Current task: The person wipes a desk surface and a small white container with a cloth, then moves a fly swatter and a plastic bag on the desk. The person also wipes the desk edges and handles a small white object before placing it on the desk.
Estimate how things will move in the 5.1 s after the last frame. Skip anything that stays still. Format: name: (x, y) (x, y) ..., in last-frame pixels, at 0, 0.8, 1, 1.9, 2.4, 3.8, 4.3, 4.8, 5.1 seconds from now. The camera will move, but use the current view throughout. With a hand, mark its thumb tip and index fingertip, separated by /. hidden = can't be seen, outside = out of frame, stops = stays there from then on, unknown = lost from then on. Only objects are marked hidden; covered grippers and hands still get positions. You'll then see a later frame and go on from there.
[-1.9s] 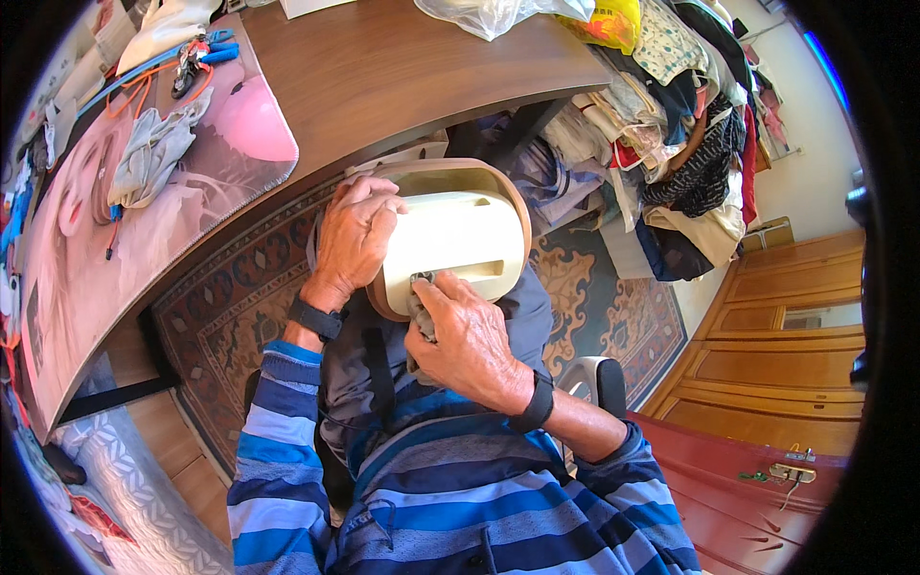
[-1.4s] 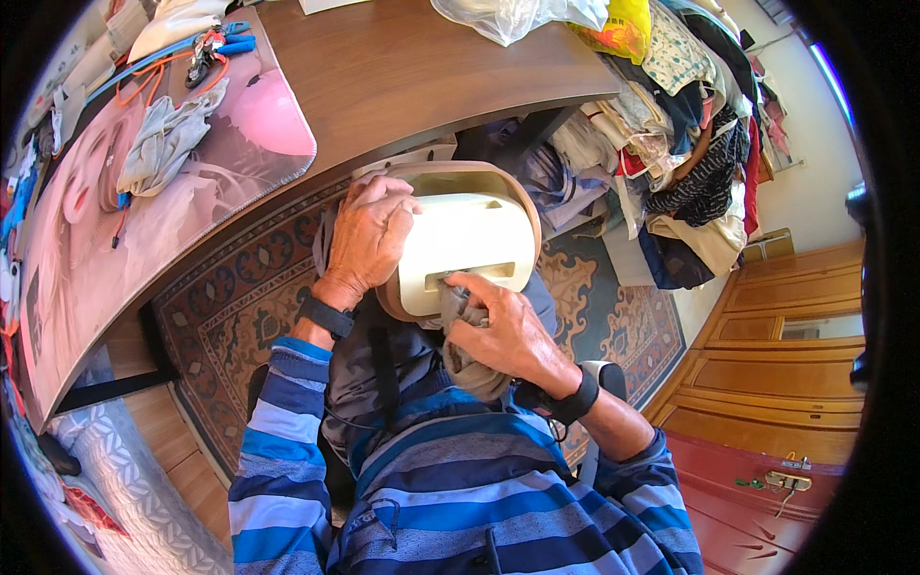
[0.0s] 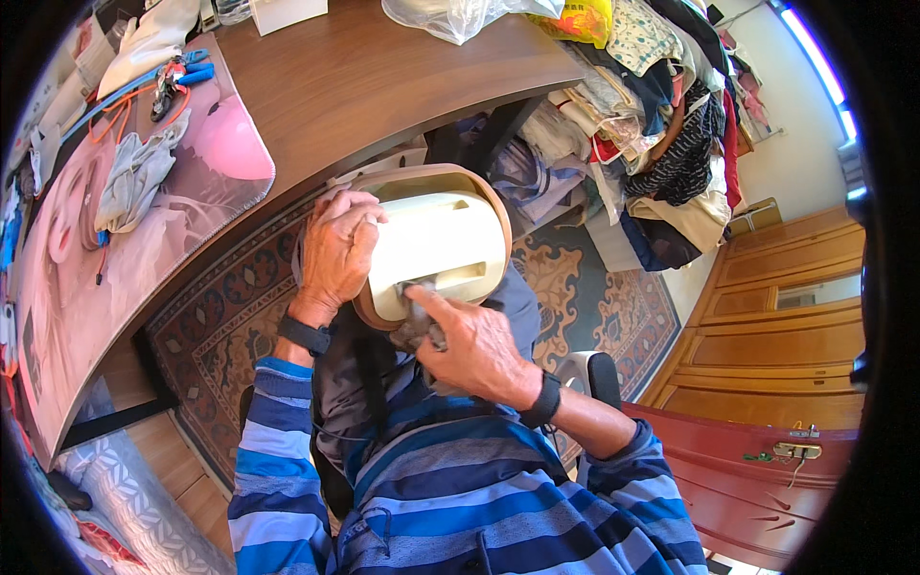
gray-brown wiping cloth: (423, 328) (412, 357) (418, 357) (471, 295) (395, 307) (375, 236) (496, 220) (480, 193) (495, 218)
right hand: (429, 340)/(419, 288) (405, 348)/(403, 287) (401, 338)/(401, 296) (480, 303)/(482, 269) (395, 322)/(398, 306) (366, 281)/(371, 256) (496, 206)/(507, 196) (474, 171)/(479, 156) (493, 204)/(498, 186)

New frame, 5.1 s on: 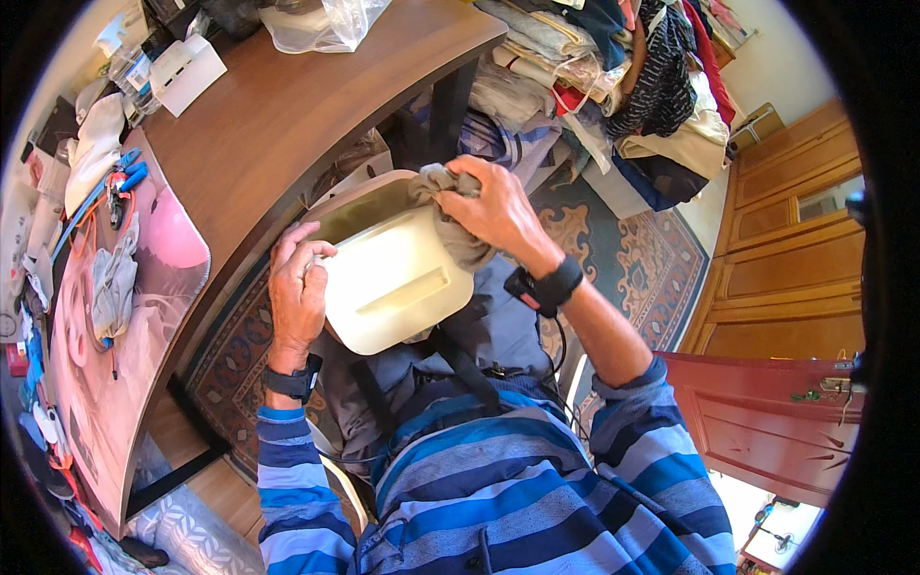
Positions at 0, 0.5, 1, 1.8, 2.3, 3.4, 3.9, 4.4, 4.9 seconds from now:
small bin with white swing lid and brown rim: (390, 267) (381, 258) (383, 262) (377, 253) (375, 244) (379, 243) (378, 240) (372, 240) (364, 238)
gray-brown wiping cloth: (453, 213) (471, 259) (476, 290) (463, 302) (457, 284) (424, 271) (411, 281) (429, 271) (437, 256)
left hand: (320, 260)/(329, 255) (304, 246)/(304, 217) (309, 264)/(293, 233) (311, 250)/(285, 225) (298, 223)/(290, 209) (300, 229)/(288, 206) (302, 228)/(292, 213) (294, 230)/(286, 207) (283, 232)/(282, 213)
right hand: (445, 199)/(449, 177) (463, 266)/(476, 246) (461, 284)/(476, 267) (460, 273)/(472, 269) (452, 287)/(459, 266) (441, 316)/(429, 299) (407, 335)/(401, 324) (450, 312)/(434, 292) (460, 295)/(455, 278)

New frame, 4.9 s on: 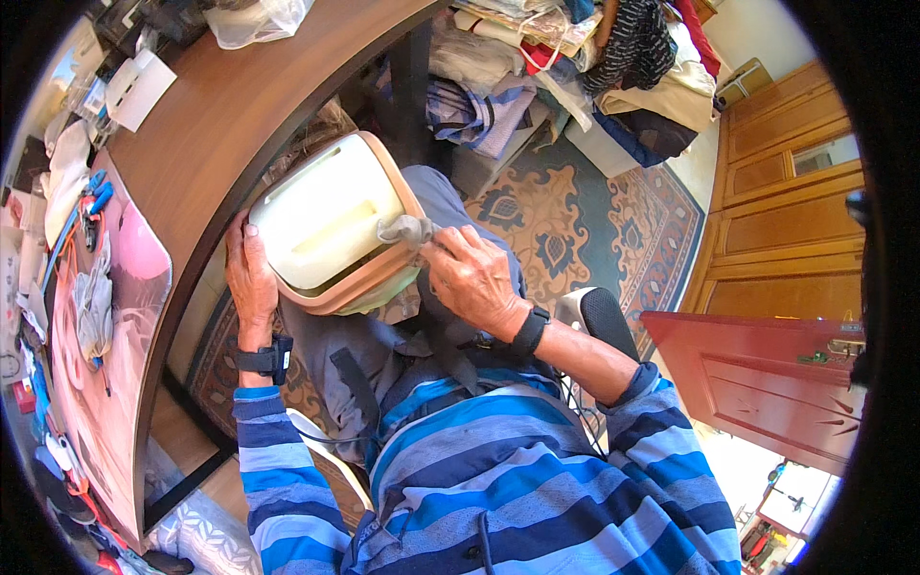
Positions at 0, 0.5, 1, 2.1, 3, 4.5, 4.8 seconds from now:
small bin with white swing lid and brown rim: (332, 221) (328, 223) (326, 231) (320, 247) (317, 257) stops
gray-brown wiping cloth: (407, 231) (414, 220) (451, 227) (433, 243) (423, 231) (407, 208) (380, 177)
left hand: (248, 227)/(248, 208) (241, 230)/(245, 214) (236, 250)/(238, 229) (227, 248)/(258, 239) (226, 258)/(255, 246) (232, 252)/(263, 241) (233, 252)/(259, 238)
right hand: (435, 269)/(427, 252) (431, 246)/(423, 225) (443, 195)/(442, 191) (412, 218)/(418, 219) (405, 213)/(412, 213) (390, 175)/(389, 183) (372, 157)/(374, 154)

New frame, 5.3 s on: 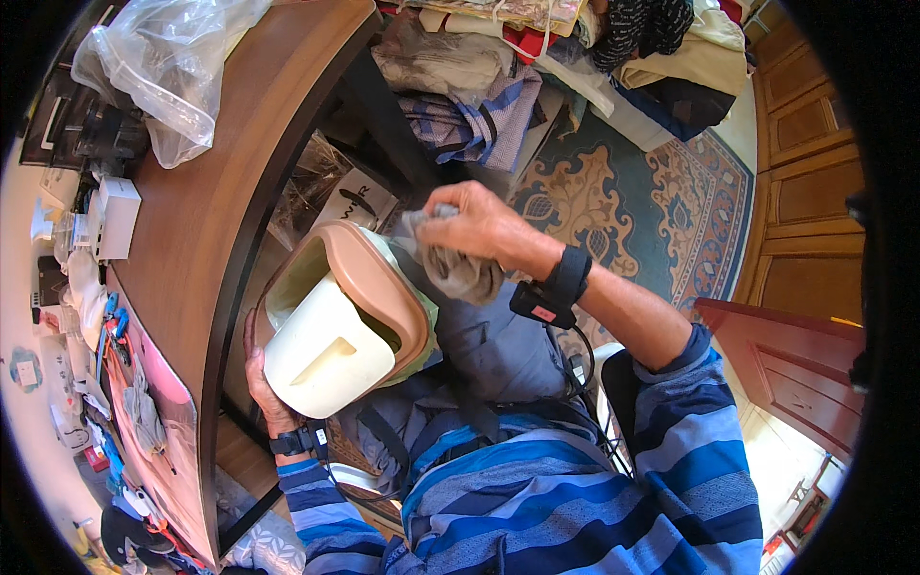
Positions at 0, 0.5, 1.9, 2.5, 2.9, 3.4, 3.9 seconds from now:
small bin with white swing lid and brown rim: (335, 325) (333, 325) (339, 311) (342, 307) (349, 304) (389, 300) (390, 294)
gray-brown wiping cloth: (450, 259) (385, 281) (472, 324) (471, 303) (462, 307) (472, 305) (463, 309)
left hand: (250, 350)/(279, 326) (249, 350)/(277, 324) (288, 353)/(285, 322) (268, 318)/(285, 294) (286, 314)/(299, 294) (339, 307)/(353, 302) (344, 299)/(357, 297)
right hand: (420, 232)/(427, 229) (374, 265)/(370, 250) (450, 298)/(447, 283) (428, 283)/(420, 257) (436, 294)/(421, 277) (466, 297)/(447, 292) (444, 290)/(441, 289)

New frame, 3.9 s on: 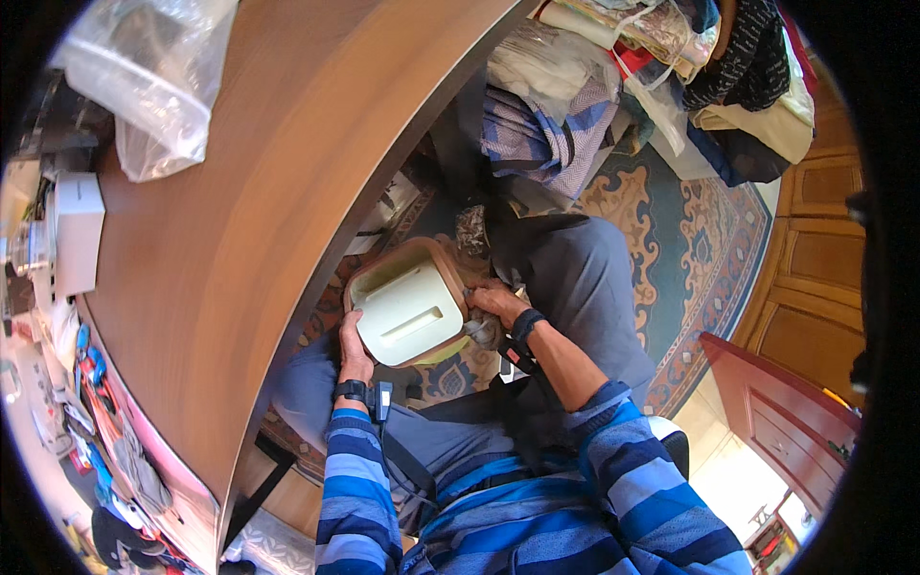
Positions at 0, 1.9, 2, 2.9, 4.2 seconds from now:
small bin with white swing lid and brown rim: (407, 305) (396, 269) stops
gray-brown wiping cloth: (483, 326) (454, 106) (454, 108) (489, 83) hidden
left hand: (357, 308)/(369, 304) (306, 337)/(283, 316) (304, 339)/(281, 319) (305, 331)/(285, 315) (298, 351)/(282, 352)
right hand: (465, 304)/(461, 301) (461, 143)/(489, 55) (462, 146)/(490, 62) (451, 98)/(488, 69) (462, 194)/(468, 184)

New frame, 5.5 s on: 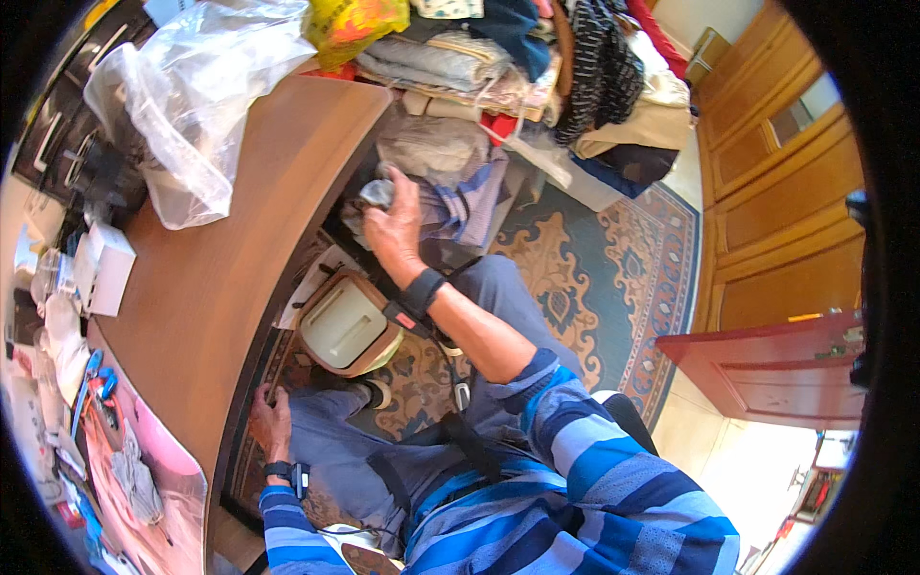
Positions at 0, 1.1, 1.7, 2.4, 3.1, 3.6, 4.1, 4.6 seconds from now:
gray-brown wiping cloth: (374, 197) (299, 337) (255, 494) (177, 493) outside outside outside (185, 518)
light gray crumpled cloth: (137, 483) (137, 483) (137, 483) (137, 483) (137, 483) (145, 409) (160, 337) (191, 254)
left hand: (279, 389)/(268, 383) (338, 409)/(296, 379) (305, 512)/(221, 520) (220, 507)/(174, 496) outside outside outside (200, 512)/(166, 495)
right hand: (373, 206)/(389, 167) (291, 315)/(288, 289) (258, 477)/(241, 463) (173, 460)/(164, 445) (176, 522)/(163, 523) (162, 480)/(146, 478) (158, 330)/(130, 339) (205, 284)/(172, 270)

